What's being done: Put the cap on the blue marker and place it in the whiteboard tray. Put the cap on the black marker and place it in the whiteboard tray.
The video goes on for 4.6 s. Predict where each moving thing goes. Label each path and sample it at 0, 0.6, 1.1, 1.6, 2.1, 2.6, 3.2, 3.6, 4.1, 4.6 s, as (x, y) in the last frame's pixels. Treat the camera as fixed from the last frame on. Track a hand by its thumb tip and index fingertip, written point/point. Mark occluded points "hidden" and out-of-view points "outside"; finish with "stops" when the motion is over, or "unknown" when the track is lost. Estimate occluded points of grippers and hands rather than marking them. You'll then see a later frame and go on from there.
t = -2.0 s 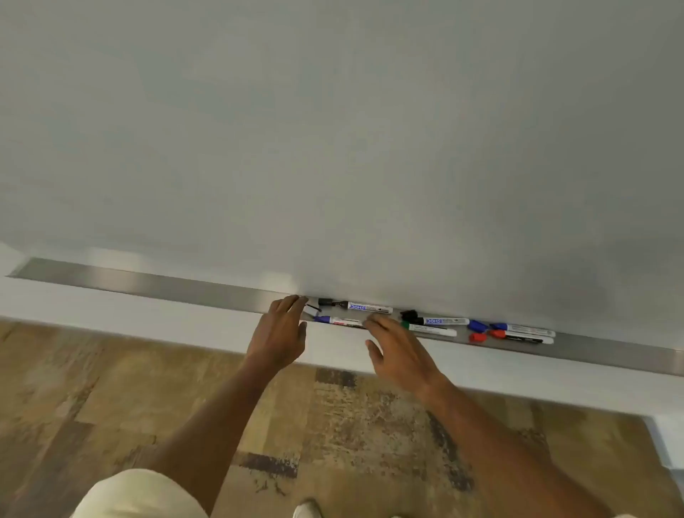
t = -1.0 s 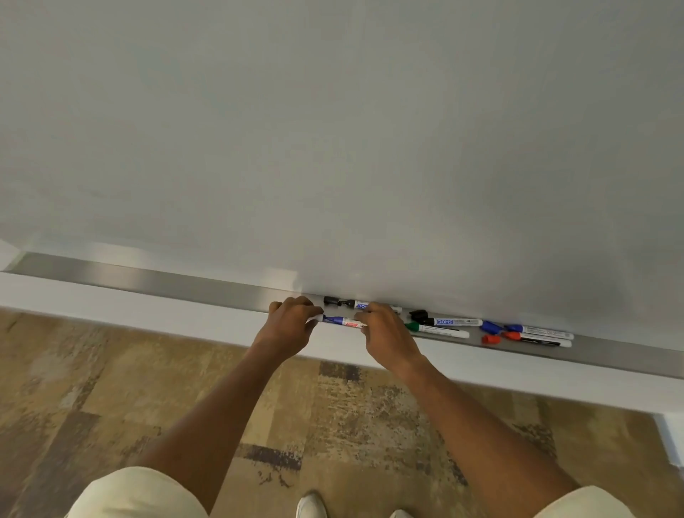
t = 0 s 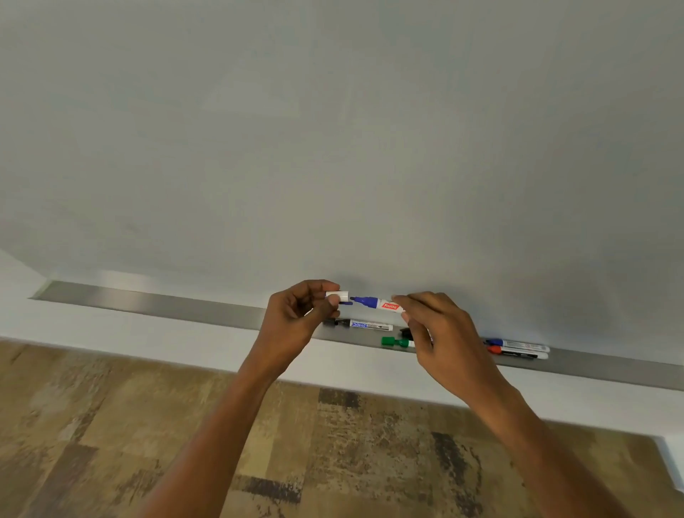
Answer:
blue marker with red logo: (387, 305) (374, 322) (354, 326) (339, 321) (340, 332) (348, 331) stops
white marker cap with blue clip: (338, 297) (344, 319) (329, 325) (314, 320) hidden hidden hidden (323, 330) stops
black marker with white barrel: (367, 325) (367, 325) (367, 325) (367, 325) (367, 325) (362, 328) (367, 319) (384, 283) (402, 277) (394, 294)
black marker cap: (330, 321) (330, 321) (330, 321) (330, 321) (330, 321) (334, 324) (334, 320) (319, 271) (341, 270) (359, 289)
left hand: (333, 298)/(337, 287) (339, 318)/(342, 310) (325, 323)/(326, 318) (313, 313)/(314, 314) (318, 322)/(319, 327) (328, 322)/(328, 327) (332, 322)/(331, 322) (316, 278)/(312, 268) (333, 280)/(331, 264) (342, 293)/(341, 276)
right hand: (405, 325)/(396, 298) (381, 330)/(377, 314) (369, 337)/(364, 316) (372, 334)/(361, 326) (375, 343)/(364, 337) (382, 340)/(369, 335) (389, 338)/(372, 323) (399, 290)/(388, 274) (422, 288)/(406, 271) (403, 299)/(390, 281)

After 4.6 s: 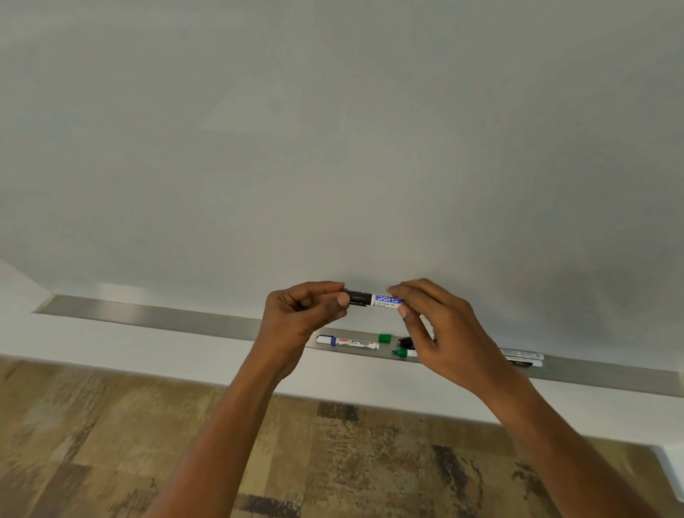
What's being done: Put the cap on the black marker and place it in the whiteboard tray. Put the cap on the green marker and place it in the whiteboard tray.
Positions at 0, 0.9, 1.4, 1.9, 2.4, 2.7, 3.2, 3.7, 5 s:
black marker with white barrel: (392, 302) (368, 291) (347, 324) (345, 333) (345, 333) (346, 333) (380, 335) stops
black marker cap: (359, 298) (342, 295) (327, 324) (327, 335) stops
green marker with white barrel: (413, 354) (413, 354) (413, 354) (413, 354) (413, 354) (413, 354) (413, 354) (431, 352) (476, 309)
green marker cap: (385, 339) (385, 339) (385, 339) (385, 339) (385, 339) (385, 339) (385, 339) (403, 342) (445, 299)
left hand: (344, 301)/(343, 286) (333, 299)/(335, 292) (319, 316)/(319, 317) (319, 328)/(322, 336) (318, 331)/(319, 331) (315, 327)/(315, 328) (375, 343)/(380, 331) (389, 349)/(388, 343) (403, 310)/(402, 299)
right hand: (402, 307)/(389, 290) (376, 303)/(368, 286) (374, 335)/(365, 328) (377, 346)/(365, 347) (379, 352)/(365, 341) (378, 349)/(365, 340) (435, 356)/(426, 345) (437, 365)/(429, 352) (471, 322)/(461, 304)

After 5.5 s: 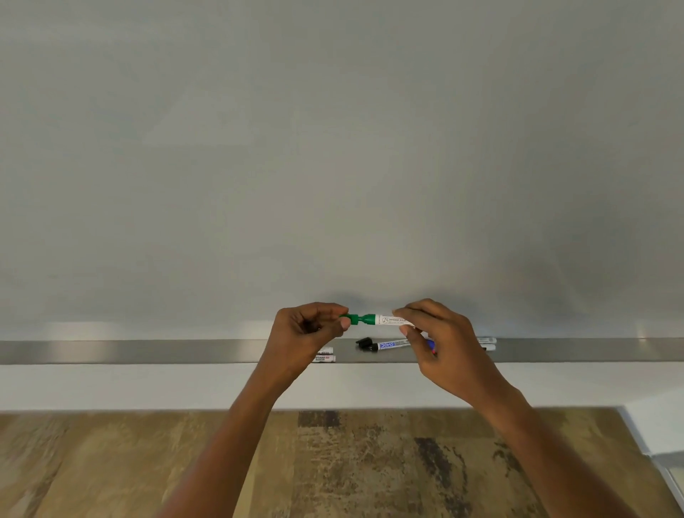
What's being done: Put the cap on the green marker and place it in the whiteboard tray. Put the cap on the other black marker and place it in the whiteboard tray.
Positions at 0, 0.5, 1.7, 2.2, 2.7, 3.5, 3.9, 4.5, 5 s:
green marker with white barrel: (394, 320) (390, 326) (374, 355) (371, 359) stops
green marker cap: (351, 319) (362, 324) (356, 356) (347, 358) (341, 359) hidden hidden (343, 358) (343, 358)
black marker with white barrel: (394, 344) (394, 344) (394, 344) (394, 344) (394, 344) (394, 344) (394, 350) (407, 338) (406, 313)
black marker cap: (363, 343) (363, 343) (363, 343) (363, 343) (363, 343) (363, 343) (367, 345) (361, 328) (347, 306)
left hand: (346, 323)/(347, 310) (351, 323)/(355, 315) (353, 349)/(359, 346) (316, 349)/(326, 338) (317, 351)/(323, 344) (359, 339)/(360, 340) (365, 339)/(362, 343) (364, 334)/(360, 328) (350, 313)/(347, 297)
right hand: (405, 328)/(394, 311) (392, 334)/(384, 316) (393, 354)/(382, 347) (395, 359)/(379, 345) (385, 358)/(373, 342) (414, 355)/(403, 349) (414, 358)/(401, 351) (437, 357)/(418, 337) (437, 338)/(424, 311)

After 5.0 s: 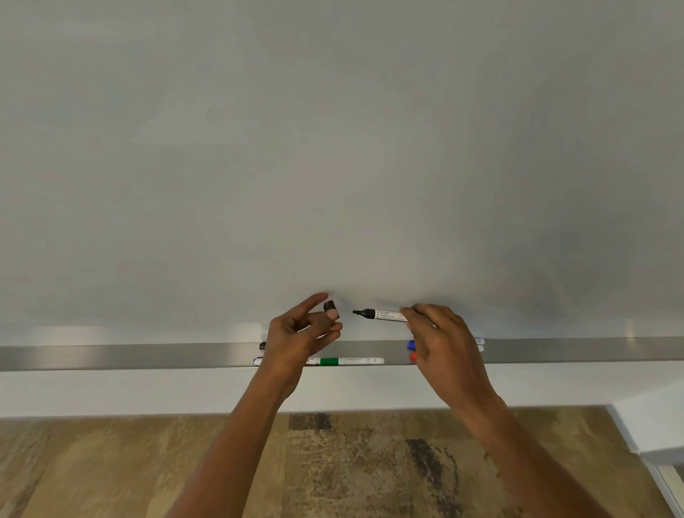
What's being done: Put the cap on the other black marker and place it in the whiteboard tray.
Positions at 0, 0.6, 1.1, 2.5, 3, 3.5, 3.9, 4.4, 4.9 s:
black marker with white barrel: (391, 315) (384, 317) (386, 320) (358, 338) (351, 348) (348, 350) (347, 350) (345, 350) (364, 352)
black marker cap: (330, 309) (337, 313) (347, 315) (334, 337) (330, 351) stops
left hand: (333, 315)/(330, 299) (331, 313)/(331, 305) (340, 316)/(338, 308) (299, 334)/(301, 327) (298, 349)/(304, 352) (300, 348)/(305, 350) (300, 348)/(304, 349) (303, 350)/(304, 350) (320, 346)/(322, 346)
right hand: (422, 341)/(409, 313) (423, 342)/(404, 311) (421, 345)/(405, 315) (370, 343)/(362, 334) (370, 353)/(355, 346) (367, 357)/(349, 345) (367, 359)/(347, 342) (365, 362)/(345, 343) (377, 355)/(365, 341)

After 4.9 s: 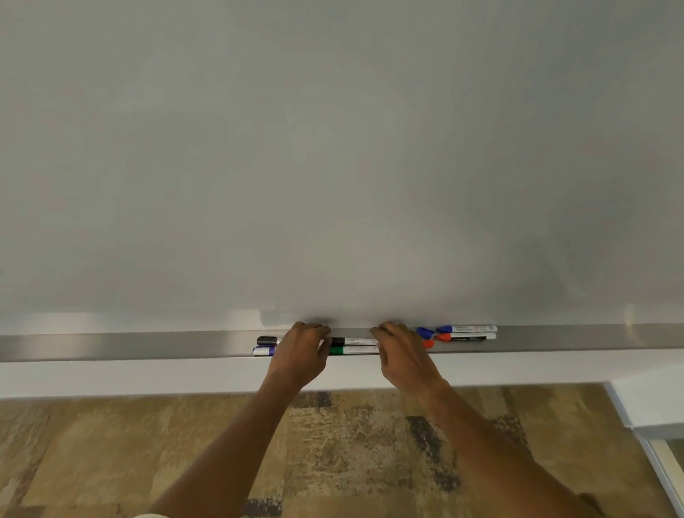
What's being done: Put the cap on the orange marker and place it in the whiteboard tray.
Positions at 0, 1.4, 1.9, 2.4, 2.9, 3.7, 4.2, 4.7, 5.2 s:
orange marker with black label: (466, 336) (463, 348) (469, 346) (462, 307) (455, 321) (469, 344) (472, 340) (460, 337) (445, 345)
orange marker cap: (429, 344) (430, 348) (423, 338) (402, 305) (412, 315) (437, 343) (447, 340) (432, 337) (424, 344)
left hand: (325, 336)/(327, 335) (428, 345)/(429, 348) (425, 337)/(427, 330) (399, 302)/(398, 297) (404, 314)/(401, 306) (427, 329)/(427, 332) (434, 337)/(436, 332) (426, 334)/(426, 326) (419, 339)/(420, 336)
right hand: (386, 345)/(373, 330) (477, 356)/(460, 340) (481, 352)/(465, 340) (469, 320)/(454, 297) (457, 335)/(443, 308) (475, 354)/(465, 330) (477, 348)/(466, 333) (476, 344)/(465, 332) (463, 348)/(453, 339)

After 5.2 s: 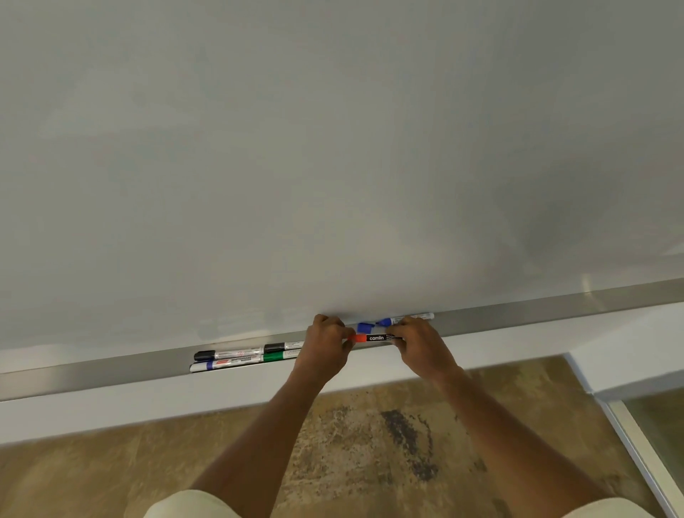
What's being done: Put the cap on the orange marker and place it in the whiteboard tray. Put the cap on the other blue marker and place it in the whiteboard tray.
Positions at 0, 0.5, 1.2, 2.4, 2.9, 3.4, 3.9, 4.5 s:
orange marker with black label: (379, 337) (374, 342) (364, 343) stops
orange marker cap: (356, 339) (349, 345) (340, 345) hidden (335, 351) stops
blue marker with blue lettering: (405, 319) (405, 319) (405, 319) (406, 317) (393, 297) (315, 398) hidden (271, 423)
blue marker cap: (366, 328) (366, 328) (366, 328) hidden (342, 308) (288, 284) (291, 315) (311, 312)
left hand: (353, 334)/(356, 331) (357, 342)/(347, 345) (357, 345)/(343, 343) (353, 326)/(359, 326) (345, 314)/(351, 299) (286, 294)/(284, 274) (272, 324)/(278, 303) (298, 312)/(301, 304)
right hand: (396, 338)/(388, 330) (398, 339)/(380, 329) (390, 341)/(372, 330) (426, 339)/(415, 332) (406, 311)/(396, 289) (393, 294)/(370, 269) (353, 328)/(335, 301) (353, 320)/(343, 298)

